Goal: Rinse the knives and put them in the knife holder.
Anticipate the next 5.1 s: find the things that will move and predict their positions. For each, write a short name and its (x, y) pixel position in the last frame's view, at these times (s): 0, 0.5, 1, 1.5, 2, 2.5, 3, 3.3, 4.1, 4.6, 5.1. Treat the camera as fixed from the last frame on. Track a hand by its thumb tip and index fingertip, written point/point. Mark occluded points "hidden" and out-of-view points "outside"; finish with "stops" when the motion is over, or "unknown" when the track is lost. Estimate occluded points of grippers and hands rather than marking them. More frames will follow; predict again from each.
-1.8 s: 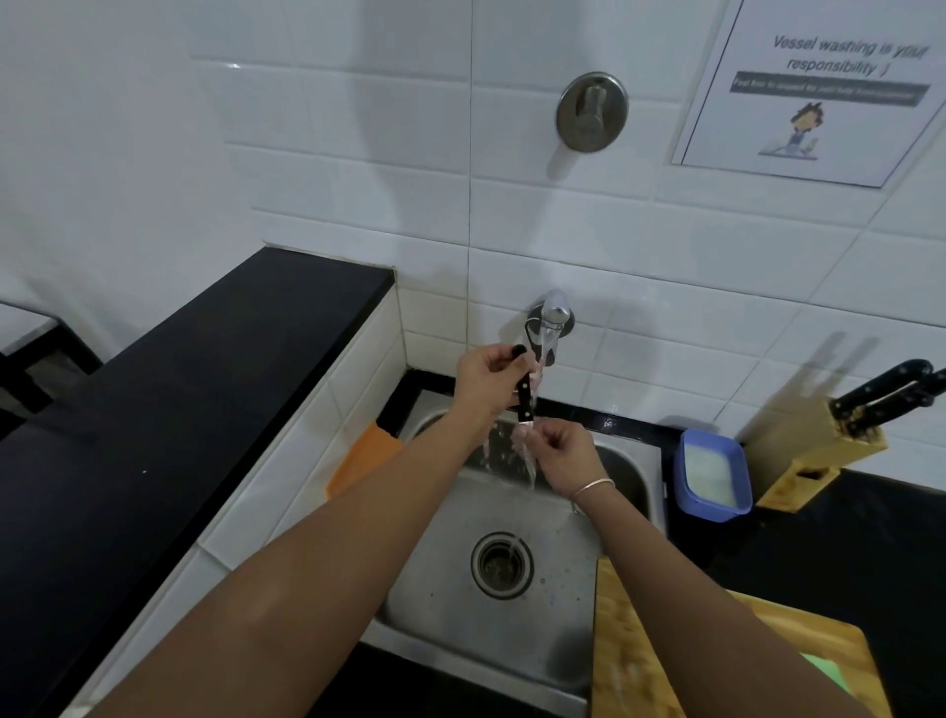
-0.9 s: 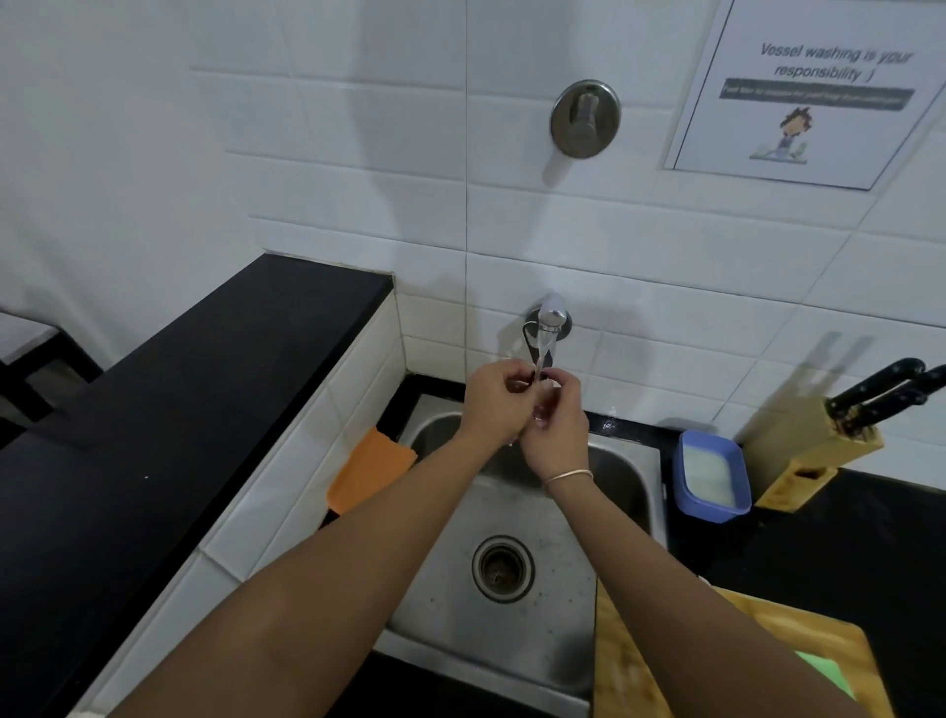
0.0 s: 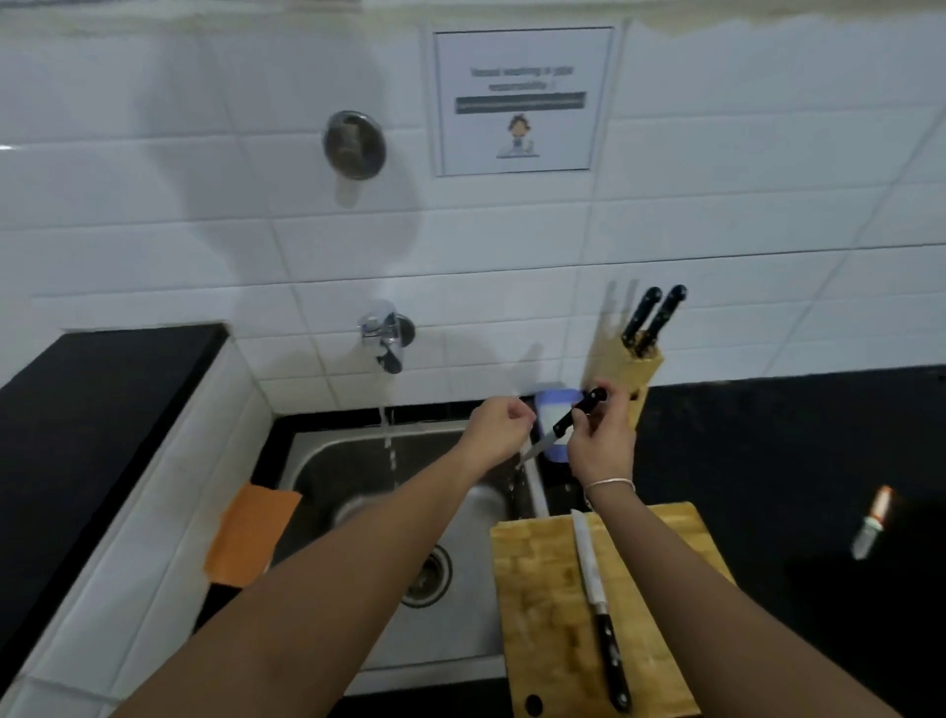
small black-handled knife: (563, 425) (685, 371) (725, 336) (705, 333) (666, 335) stops
long black-handled knife: (600, 610) (600, 610) (600, 610) (600, 610) (600, 610) (600, 610) (595, 609) (542, 586) (381, 438) (380, 423) (372, 427)
left hand: (526, 418)/(536, 423) (626, 372)/(622, 313) (645, 346)/(667, 282) (639, 360)/(671, 303) (641, 365)/(670, 303) (620, 382)/(637, 337) (528, 500)/(545, 501) (484, 509)/(503, 513) (382, 436)/(385, 445) (383, 424)/(383, 435) (365, 386)/(376, 394)
right hand: (581, 414)/(594, 385) (700, 366)/(718, 334) (741, 335)/(763, 302) (724, 330)/(744, 300) (688, 375)/(682, 309) (622, 471)/(608, 467) (584, 618)/(577, 520) (535, 575)/(542, 569) (397, 447)/(387, 451) (389, 442)/(376, 449) (365, 425)/(384, 446)

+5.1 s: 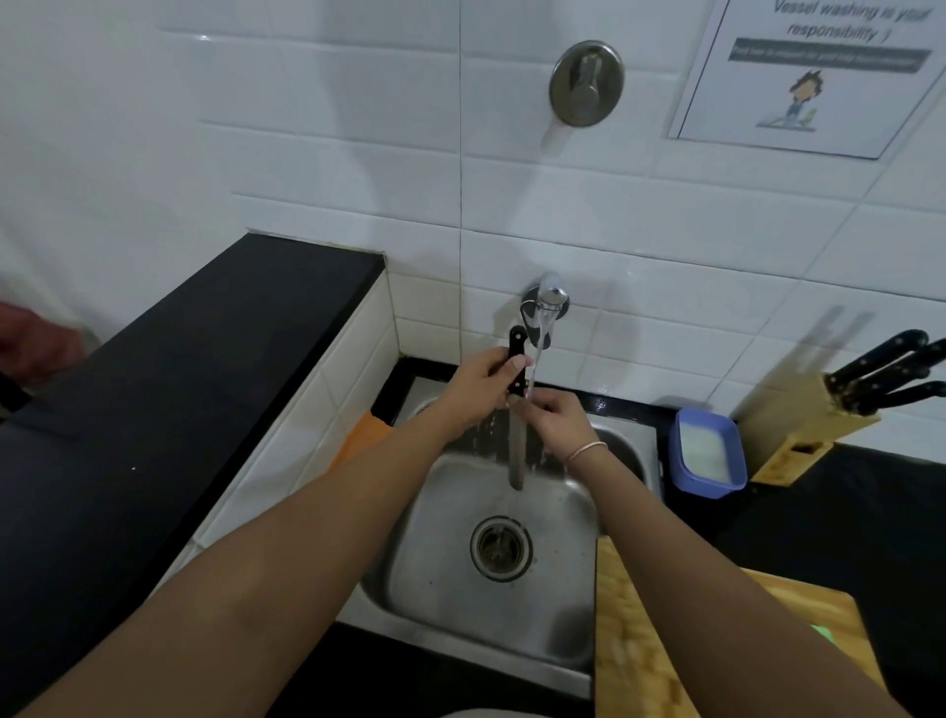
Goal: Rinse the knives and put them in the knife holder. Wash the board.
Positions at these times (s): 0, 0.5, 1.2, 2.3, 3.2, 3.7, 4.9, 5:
long black-handled knife: (517, 403) (533, 393) (532, 391) (536, 412) (650, 450) (901, 478) (844, 438) (844, 438)
left hand: (520, 358)/(526, 368) (554, 390)/(557, 389) (561, 340)/(556, 357) (546, 384)/(551, 373) (696, 431)/(684, 419) (816, 452)/(831, 408) (708, 516)/(709, 478) (688, 535)/(682, 496)
right hand: (509, 397)/(522, 424) (513, 412)/(526, 405) (516, 414)/(529, 427) (519, 420)/(533, 401) (666, 445)/(691, 403) (930, 466)/outside (826, 512)/(846, 511) (794, 573)/(819, 566)

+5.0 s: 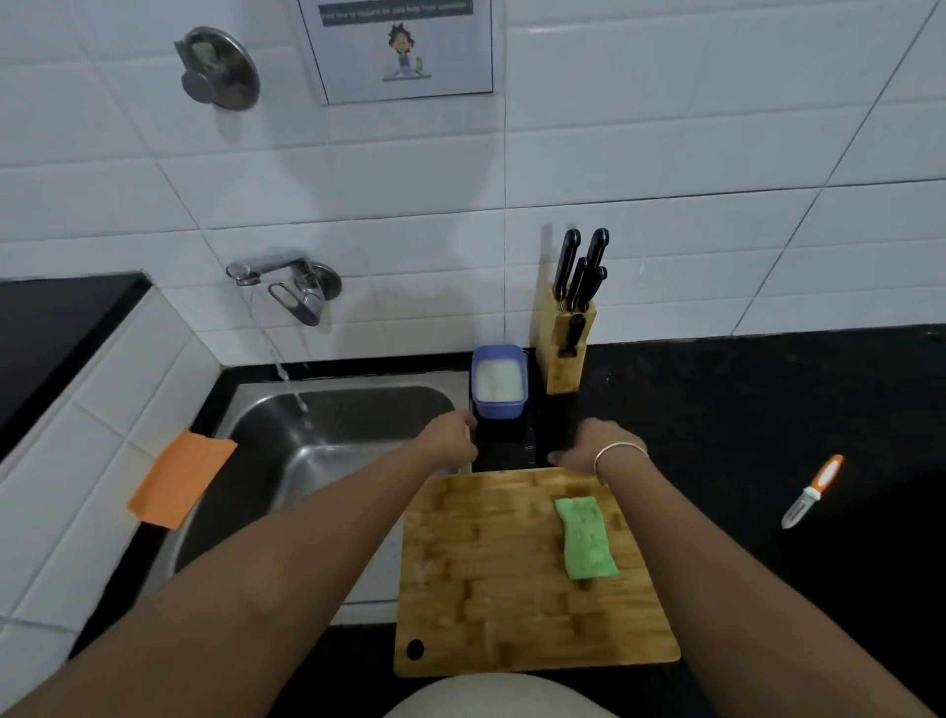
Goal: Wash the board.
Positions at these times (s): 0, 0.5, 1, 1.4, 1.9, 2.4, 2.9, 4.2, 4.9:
wooden cutting board: (529, 567) (529, 567) (529, 567) (495, 547) (292, 473) (283, 482) (298, 466) (306, 455) (302, 452)
green sponge: (585, 536) (557, 554) (482, 509) (459, 501) (332, 411) (322, 415) (345, 411) (358, 422) (351, 438)
left hand: (470, 453)/(472, 422) (410, 554)/(401, 573) (399, 528)/(396, 553) (408, 514)/(416, 524) (216, 420)/(229, 422) (290, 418)/(293, 417) (235, 441)/(248, 428) (225, 374)/(248, 386) (280, 326)/(297, 303)
right hand: (550, 457)/(580, 446) (537, 548)/(557, 524) (447, 491)/(490, 448) (429, 487)/(454, 470) (332, 431)/(331, 415) (307, 434)/(315, 371) (343, 424)/(337, 368) (356, 434)/(346, 374) (339, 449)/(334, 383)

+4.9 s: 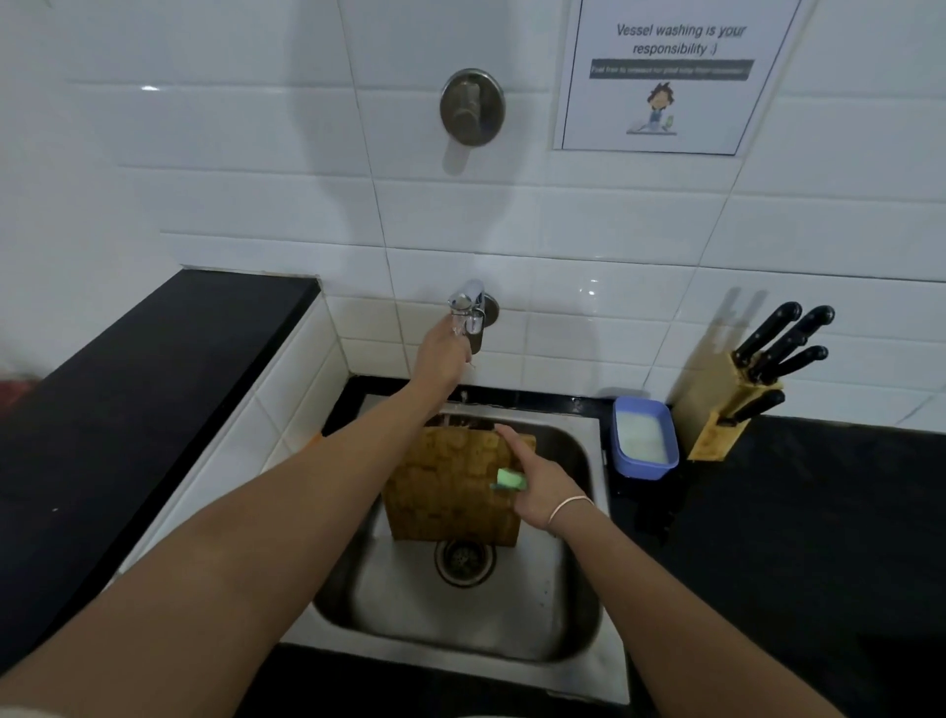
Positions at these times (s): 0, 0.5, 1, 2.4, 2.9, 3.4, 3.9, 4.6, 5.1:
wooden cutting board: (454, 484) (455, 489) (449, 532) (426, 513) stops
green sponge: (510, 480) (510, 479) (506, 483) (436, 439) (436, 442) (440, 464) (440, 490) (443, 503) (442, 559)
left hand: (465, 357)/(479, 335) (466, 466)/(461, 451) (465, 475)/(448, 489) (411, 444)/(419, 486) (412, 445)/(422, 485) (408, 443)/(417, 482) (407, 446)/(419, 487) (417, 444)/(431, 477) (405, 447)/(422, 485)
right hand: (493, 489)/(497, 420) (496, 490)/(495, 421) (496, 495)/(490, 424) (435, 452)/(431, 455) (436, 454)/(432, 454) (436, 472)/(434, 472) (439, 494)/(434, 498) (445, 491)/(440, 491) (441, 534)/(436, 535)

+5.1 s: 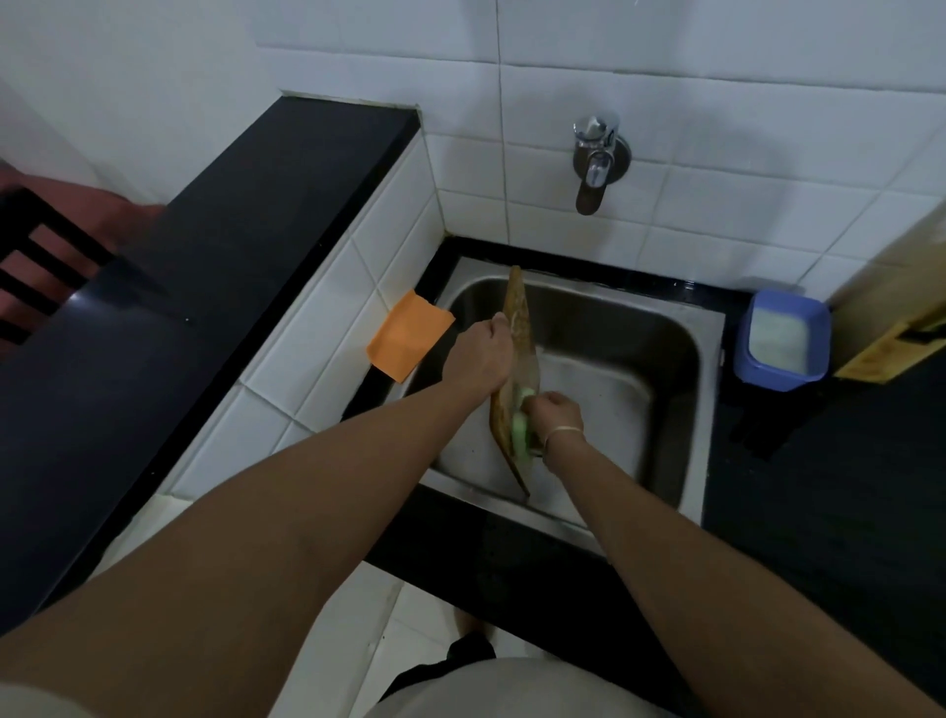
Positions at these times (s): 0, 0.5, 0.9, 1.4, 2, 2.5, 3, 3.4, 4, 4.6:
wooden cutting board: (516, 380) (508, 380) (500, 380) (492, 373) (491, 369) (487, 365) (492, 368) (492, 380) (487, 379) (495, 373)
green sponge: (522, 425) (523, 455) (516, 378) (507, 320) (511, 410) (528, 377) (526, 383) (508, 336) (503, 409) (507, 454)
left hand: (498, 310)/(511, 352) (490, 310)/(502, 352) (484, 310)/(495, 351) (475, 308)/(482, 349) (473, 310)/(473, 353) (466, 314)/(468, 355) (471, 309)/(476, 351) (470, 309)/(479, 350) (458, 312)/(466, 352) (469, 311)/(479, 353)
right hand: (524, 402)/(519, 402) (518, 428)/(519, 434) (515, 374)/(515, 369) (509, 315)/(508, 308) (512, 388)/(511, 386) (527, 363)/(529, 360) (533, 368)/(533, 376) (512, 341)/(507, 340) (507, 398)/(507, 398) (502, 431)/(508, 440)

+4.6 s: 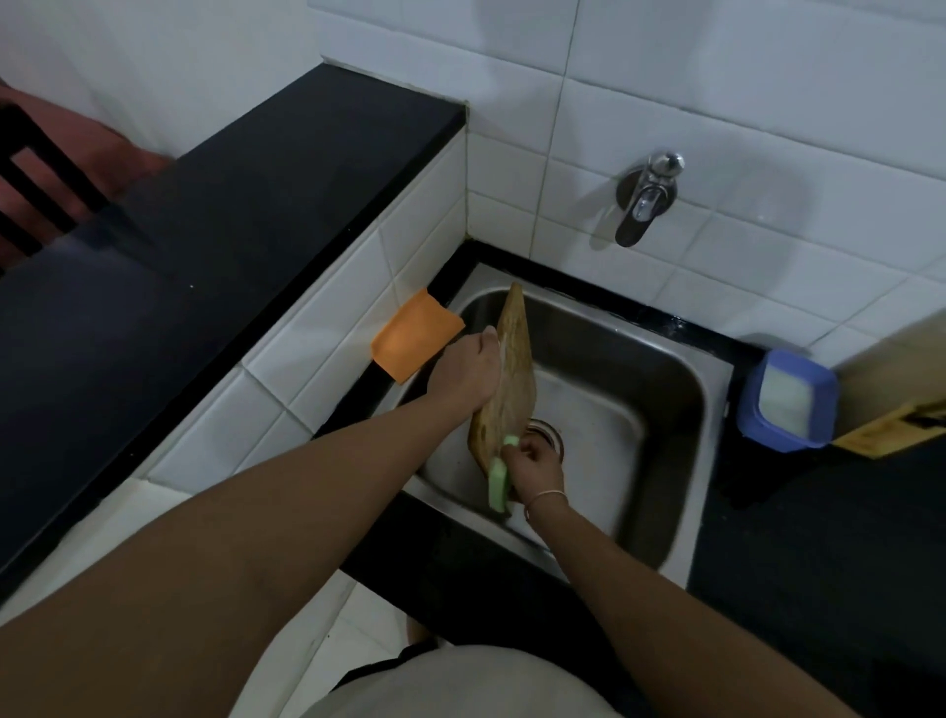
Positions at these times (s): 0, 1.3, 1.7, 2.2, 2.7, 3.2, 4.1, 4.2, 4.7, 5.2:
wooden cutting board: (506, 392) (570, 400) (568, 441) (554, 437) (560, 435) (546, 414) stops
green sponge: (501, 475) (704, 387) (698, 362) (628, 393) (569, 373) (558, 353) (556, 378) (556, 389) (552, 429) (554, 448)
left hand: (489, 324)/(492, 370) (592, 359)/(571, 357) (553, 371)/(560, 388) (531, 384)/(574, 322) (564, 350)/(556, 299) (549, 340)/(534, 309) (544, 337)/(529, 309) (550, 341)/(535, 313) stops
right hand: (500, 451)/(504, 460) (714, 372)/(717, 375) (713, 343)/(716, 345) (637, 379)/(632, 376) (564, 377)/(557, 380) (558, 360)/(549, 360) (554, 382)/(550, 386) (554, 372)/(550, 379) (556, 416)/(550, 414) (554, 439)/(557, 433)

